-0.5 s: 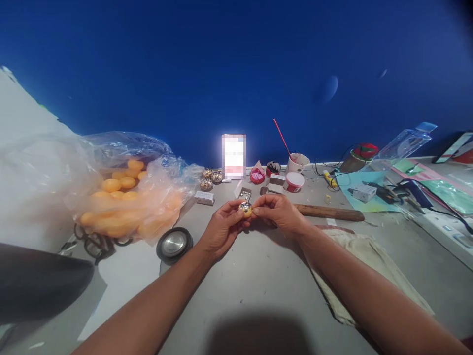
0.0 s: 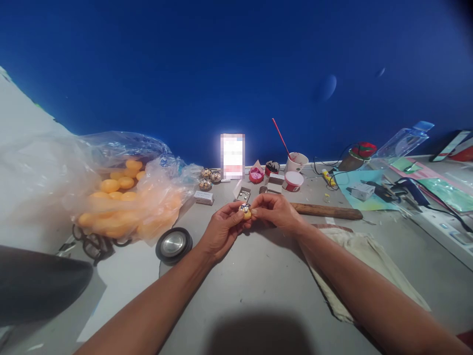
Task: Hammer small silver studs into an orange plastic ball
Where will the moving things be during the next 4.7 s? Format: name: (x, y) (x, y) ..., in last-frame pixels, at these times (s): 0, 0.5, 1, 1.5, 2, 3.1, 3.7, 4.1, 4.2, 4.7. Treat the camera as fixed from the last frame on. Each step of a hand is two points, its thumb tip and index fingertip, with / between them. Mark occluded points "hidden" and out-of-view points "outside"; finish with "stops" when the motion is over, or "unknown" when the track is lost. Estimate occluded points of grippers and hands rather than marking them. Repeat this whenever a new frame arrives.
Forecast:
orange plastic ball with silver studs: (246, 212) (246, 212) (243, 210) (246, 211) (246, 211) (244, 214) (246, 212) (245, 211) (245, 208) (237, 209)
left hand: (247, 213)/(245, 205) (247, 211)/(245, 202) (247, 210)/(245, 202) (250, 213)/(250, 202) (252, 213)/(251, 202) (252, 214)/(251, 204) (247, 208)/(247, 203) (238, 202)/(247, 202) (231, 197)/(247, 201) (235, 200)/(244, 204)
right hand: (249, 212)/(252, 212) (248, 212)/(251, 211) (248, 215)/(248, 217) (247, 216)/(245, 206) (250, 217)/(244, 208) (249, 215)/(245, 211) (245, 217)/(241, 207) (246, 215)/(242, 206) (248, 212)/(244, 205) (249, 212)/(248, 214)

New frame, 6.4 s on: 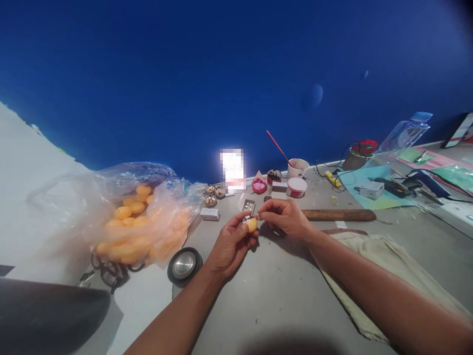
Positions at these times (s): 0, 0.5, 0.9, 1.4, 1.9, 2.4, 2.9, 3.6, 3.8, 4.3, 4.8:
left hand: (251, 225)/(250, 213) (249, 224)/(249, 210) (251, 225)/(250, 211) (257, 227)/(251, 211) (258, 228)/(252, 214) (257, 228)/(252, 215) (260, 230)/(255, 216) (261, 231)/(256, 217) (261, 231)/(256, 217) (264, 235)/(261, 218) (260, 231)/(260, 217)
right hand: (258, 215)/(260, 216) (261, 214)/(264, 214) (257, 221)/(259, 221) (256, 223)/(257, 222) (255, 224)/(258, 222) (255, 226)/(258, 224) (256, 228)/(259, 225) (258, 230)/(261, 229) (257, 231)/(261, 227) stops

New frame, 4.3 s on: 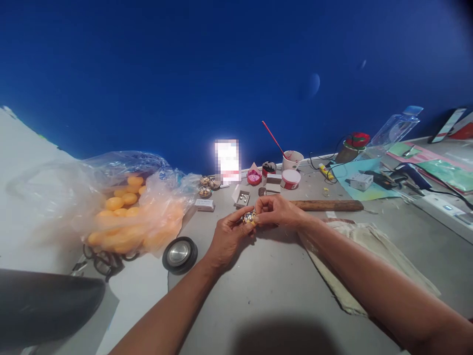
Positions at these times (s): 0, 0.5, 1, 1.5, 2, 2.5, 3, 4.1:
orange plastic ball with silver studs: (249, 218) (251, 219) (249, 220) (246, 218) (243, 217) (237, 218) (236, 217) (241, 221)
claw hammer with wooden handle: (311, 205) (311, 205) (311, 205) (311, 205) (311, 205) (305, 208) (301, 208) (287, 212)
left hand: (257, 224)/(255, 209) (253, 220)/(253, 208) (251, 216)/(251, 210) (253, 218)/(251, 210) (247, 217)/(249, 208) (246, 220)/(246, 211) (246, 220)/(241, 207) (247, 227)/(247, 214)
right hand: (252, 221)/(260, 218) (252, 220)/(258, 218) (248, 227)/(257, 225) (250, 226)/(258, 225) (255, 213)/(260, 213) (274, 210)/(275, 207) (268, 200)/(266, 199) (256, 215)/(248, 208)

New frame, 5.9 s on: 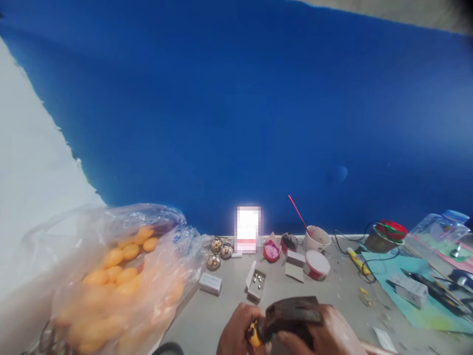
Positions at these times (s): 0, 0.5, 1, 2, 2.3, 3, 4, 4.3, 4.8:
orange plastic ball with silver studs: hidden hidden (255, 338) (257, 328) (260, 330) (259, 336) (257, 327) stops
claw hammer with wooden handle: (307, 323) (309, 327) (312, 331) (326, 329) (324, 327) (322, 334) (325, 320) (325, 321) (325, 326)

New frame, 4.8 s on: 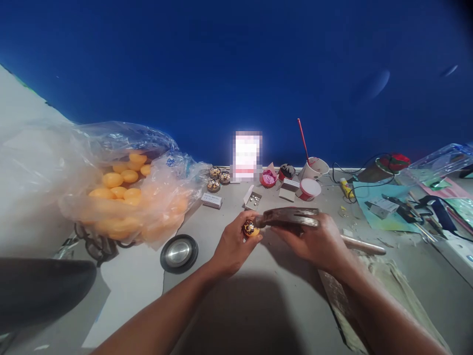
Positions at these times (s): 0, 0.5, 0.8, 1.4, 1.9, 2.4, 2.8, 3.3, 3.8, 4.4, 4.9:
orange plastic ball with silver studs: (251, 228) (249, 227) (250, 228) (253, 234) (252, 231) (254, 233) (256, 235) (255, 234) (259, 235) (256, 231) (254, 233)
claw hammer with wooden handle: (306, 225) (304, 227) (303, 227) (307, 226) (307, 228) (313, 224) (313, 228) (319, 231) (331, 225) (327, 222) (320, 233)
left hand: (257, 237)/(259, 215) (259, 235)/(259, 213) (259, 235)/(260, 212) (258, 240)/(262, 213) (260, 240)/(267, 217) (261, 248)/(268, 216) (275, 247)/(267, 231) (268, 242)/(264, 232) (268, 244)/(268, 225) (268, 248)/(269, 220) (266, 248)/(271, 221)
right hand: (277, 222)/(271, 217) (276, 225)/(270, 218) (276, 227)/(266, 221) (278, 226)/(274, 220) (277, 226)/(274, 219) (280, 229)/(273, 217) (281, 232)/(274, 224) (282, 235)/(274, 223) (293, 226)/(286, 209) (294, 224)/(286, 212) (283, 232)/(277, 223)

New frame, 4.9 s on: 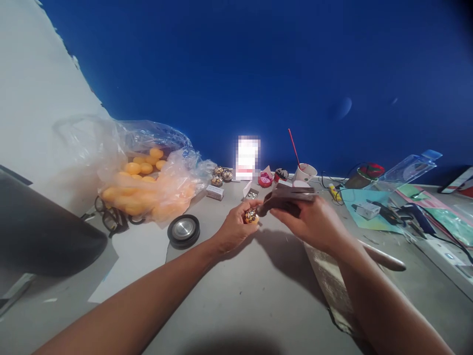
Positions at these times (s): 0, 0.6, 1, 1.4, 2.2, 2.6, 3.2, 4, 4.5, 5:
claw hammer with wooden handle: (305, 207) (310, 196) (302, 213) (301, 205) (299, 203) (298, 209) (303, 209) (301, 208) (304, 200) (321, 218)
left hand: (260, 227)/(265, 207) (263, 225)/(261, 212) (262, 233)/(266, 204) (263, 233)/(265, 209) (262, 233)/(264, 209) (262, 231)/(263, 208) (272, 231)/(266, 224) (268, 230)/(259, 227) (265, 226)/(258, 223) (261, 215)/(254, 222)
right hand: (275, 207)/(270, 203) (285, 198)/(278, 192) (273, 212)/(270, 212) (273, 208)/(267, 205) (273, 207)/(270, 206) (272, 207)/(268, 206) (276, 208)/(270, 207) (274, 211)/(265, 209) (277, 202)/(273, 197) (285, 209)/(282, 203)

